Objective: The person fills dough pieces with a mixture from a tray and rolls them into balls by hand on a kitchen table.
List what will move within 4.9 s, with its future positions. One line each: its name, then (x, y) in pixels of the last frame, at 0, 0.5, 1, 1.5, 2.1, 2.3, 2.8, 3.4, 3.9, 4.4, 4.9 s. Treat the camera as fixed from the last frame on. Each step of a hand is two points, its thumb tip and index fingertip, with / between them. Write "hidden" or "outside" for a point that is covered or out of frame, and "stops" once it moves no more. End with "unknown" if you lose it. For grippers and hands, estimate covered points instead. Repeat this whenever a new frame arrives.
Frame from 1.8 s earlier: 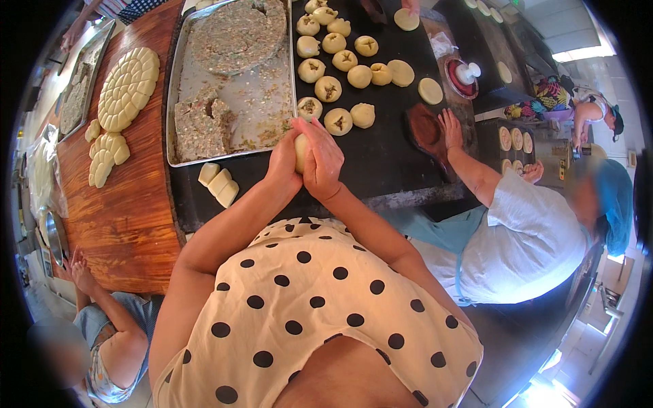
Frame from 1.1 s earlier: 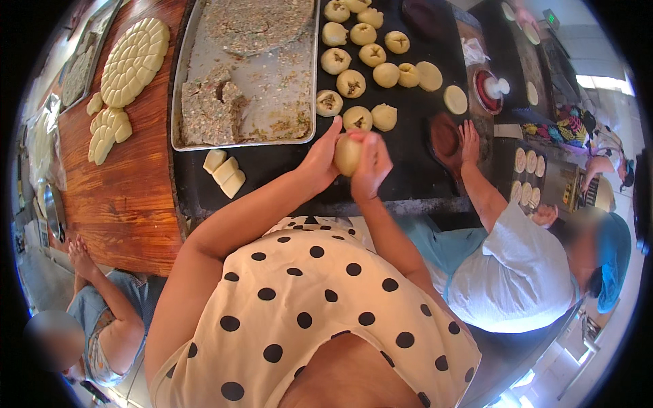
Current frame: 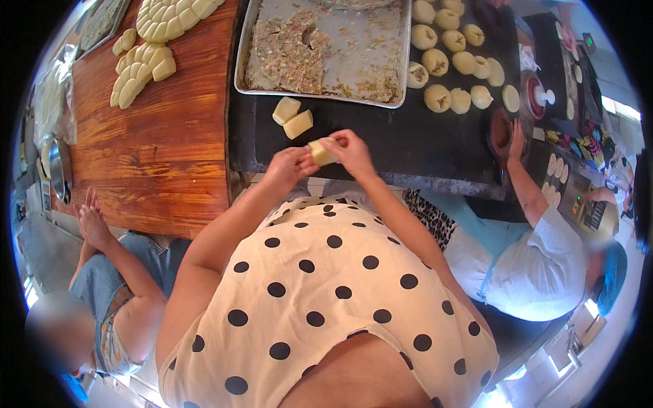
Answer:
pale dough piece: (323, 151) (385, 154) (376, 148) (387, 147) (384, 148) (383, 149) (326, 99) (292, 97) (330, 65) (380, 87) (403, 100)
lump of nut filling: hidden hidden hidden hidden hidden hidden hidden (330, 44) (340, 74) (382, 96) (394, 105)
left hand: (306, 147)/(311, 150) (374, 162)/(375, 156) (351, 155)/(355, 150) (347, 158)/(351, 154) (350, 147)/(354, 143) (354, 137)/(359, 134) (318, 95)/(337, 95) (286, 100)/(300, 96) (320, 59)/(339, 56) (374, 77)/(379, 70) (393, 91)/(391, 78)
right hand: (322, 143)/(332, 140) (401, 133)/(411, 134) (382, 119)/(409, 116) (371, 126)/(397, 116) (395, 147)/(411, 144) (385, 156)/(397, 149) (355, 72)/(359, 59) (329, 59)/(335, 33) (342, 91)/(339, 57) (414, 83)/(393, 69) (412, 82)/(396, 76)

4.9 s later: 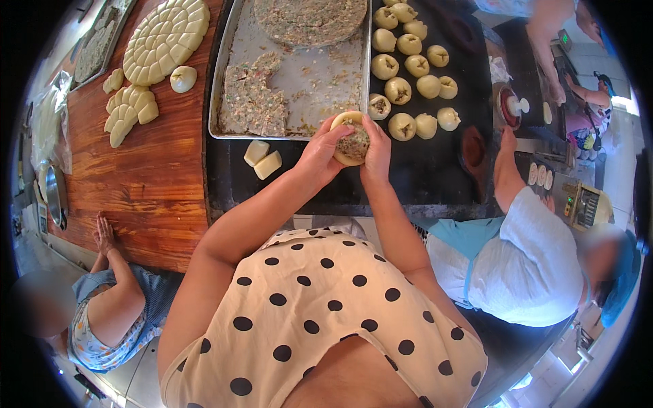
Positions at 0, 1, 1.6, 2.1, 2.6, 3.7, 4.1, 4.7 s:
pale dough piece: (351, 139) (338, 115) (345, 116) (351, 117) (344, 132) (342, 118) (341, 111) (361, 118)
lump of nut filling: (353, 141) (331, 114) hidden hidden hidden hidden hidden (363, 118)
left hand: (350, 128)/(349, 115) (320, 92)/(338, 96) (322, 91)/(344, 99) (345, 98)/(353, 95) (347, 84)/(355, 97) (337, 97)/(345, 97) (337, 93)/(349, 93) (346, 91)/(358, 89)
right hand: (369, 117)/(355, 113) (351, 98)/(349, 93) (343, 111)/(344, 106) (351, 103)/(353, 89) (367, 102)/(349, 98) (357, 99)/(339, 93) (363, 100)/(345, 94) (331, 137)/(382, 88)

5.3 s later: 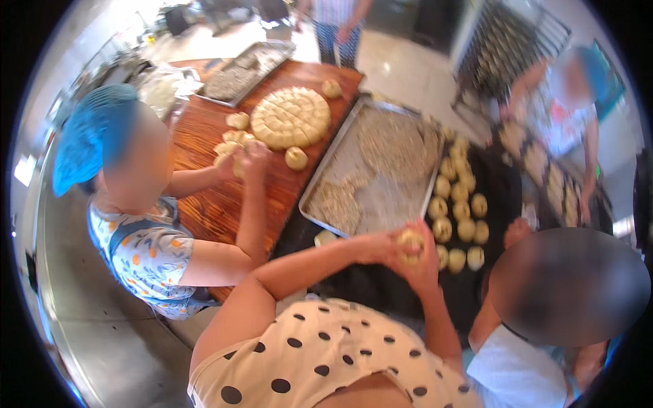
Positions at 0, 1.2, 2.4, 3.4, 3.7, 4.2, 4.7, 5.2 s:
pale dough piece: (410, 246) (403, 242) (391, 232) (386, 250) (372, 256) (369, 259) (469, 255) (472, 248)
left hand: (414, 248)/(418, 242) (408, 223)/(410, 223) (391, 208)/(401, 213) (379, 222)/(394, 233) (374, 234)/(382, 238) (368, 236)/(379, 242) (393, 251)/(396, 257) (307, 261)/(304, 257)
right hand: (391, 256)/(419, 220) (412, 225)/(411, 215) (397, 222)/(400, 210) (404, 241)/(395, 235) (383, 246)/(377, 244) (386, 252)/(382, 251) (489, 254)/(480, 251) (381, 272)/(381, 267)

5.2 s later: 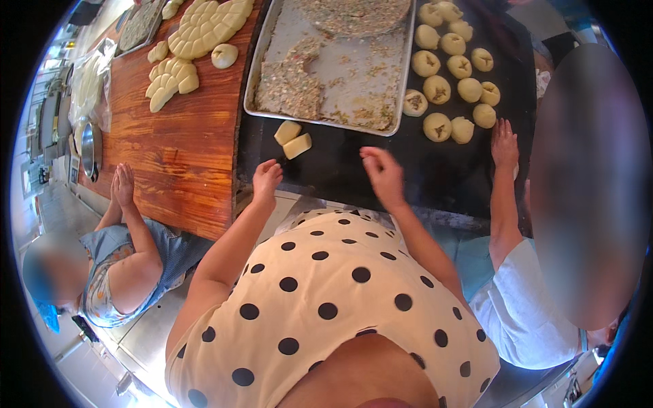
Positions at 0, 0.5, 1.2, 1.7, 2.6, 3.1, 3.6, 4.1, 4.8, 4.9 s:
pale dough piece: (297, 146) (301, 153) (381, 180) (384, 177) (390, 170) (386, 172) (386, 173) (292, 140) (274, 133) (278, 123)
left hand: (277, 165)/(275, 160) (294, 148)/(296, 148) (371, 187)/(379, 177) (350, 176)/(359, 172) (368, 186)/(369, 172) (355, 180)/(359, 172) (349, 160)/(354, 158) (291, 123)/(319, 128) (276, 126)/(292, 123) (278, 112)/(298, 110)
right hand: (368, 159)/(367, 151) (310, 157)/(315, 145) (399, 163)/(413, 164) (393, 150)/(419, 149) (400, 162)/(426, 164) (406, 157)/(429, 159) (390, 178)/(404, 177) (339, 81)/(344, 60) (336, 60)/(345, 41) (330, 65)/(346, 46)

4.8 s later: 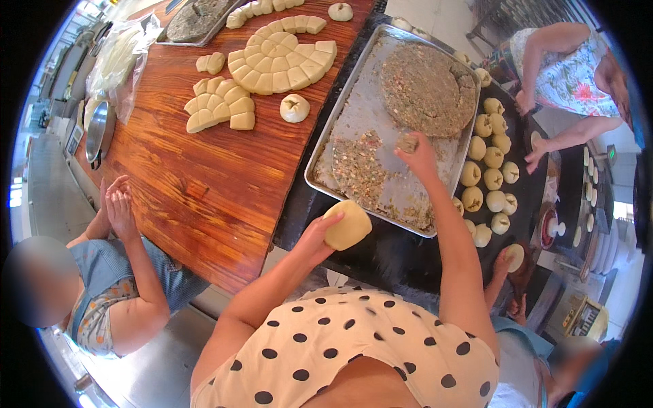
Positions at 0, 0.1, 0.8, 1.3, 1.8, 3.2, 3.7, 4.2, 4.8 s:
pale dough piece: (347, 224) (355, 217) (416, 214) (413, 211) (405, 222) (390, 203) (416, 205) (390, 238) (415, 237)
lump of nut filling: (407, 144) (412, 156) (414, 211) (415, 219) (407, 218) hidden hidden hidden (419, 232)
left hand: (340, 212)/(350, 209) (346, 200)/(360, 199) (413, 193)/(419, 191) (420, 208)/(422, 198) (412, 197)/(419, 195) (402, 188)/(407, 200) (410, 186)/(418, 187) (413, 197)/(404, 215) (416, 199)/(427, 202)
right hand: (395, 152)/(407, 134) (398, 163)/(414, 146) (453, 217)/(441, 194) (436, 209)/(435, 199) (429, 202)/(416, 193) (415, 200)/(405, 191) (419, 198)/(420, 188) (419, 221)/(411, 210) (444, 240)/(440, 214)

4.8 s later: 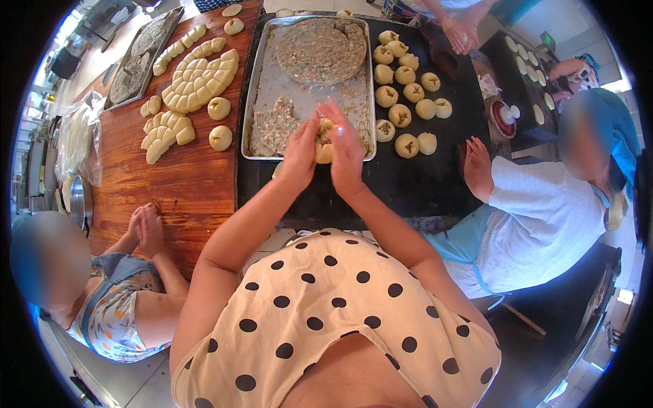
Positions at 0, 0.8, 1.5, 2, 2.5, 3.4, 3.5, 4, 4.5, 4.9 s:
pale dough piece: (324, 142) (343, 139) (353, 170) (351, 168) (354, 171) (354, 157) (354, 156) (349, 161) (340, 159) (351, 179)
lump of nut filling: (325, 136) (346, 136) (359, 169) hidden hidden hidden hidden hidden hidden hidden
left hand: (311, 113)/(330, 116) (328, 112)/(342, 110) (359, 171)/(367, 148) (364, 171)/(371, 144) (356, 137)/(364, 132) (339, 123)/(364, 122) (341, 121)/(361, 121) (327, 119)/(362, 122) (334, 134)/(356, 131) (347, 141)/(362, 147)
right hand: (340, 125)/(330, 110) (324, 161)/(351, 112) (334, 183)/(357, 132) (336, 177)/(346, 138) (360, 152)/(364, 114) (346, 144)/(359, 135) (348, 145)/(362, 125) (329, 152)/(341, 149) (345, 144)/(349, 118) (352, 167)/(350, 164)

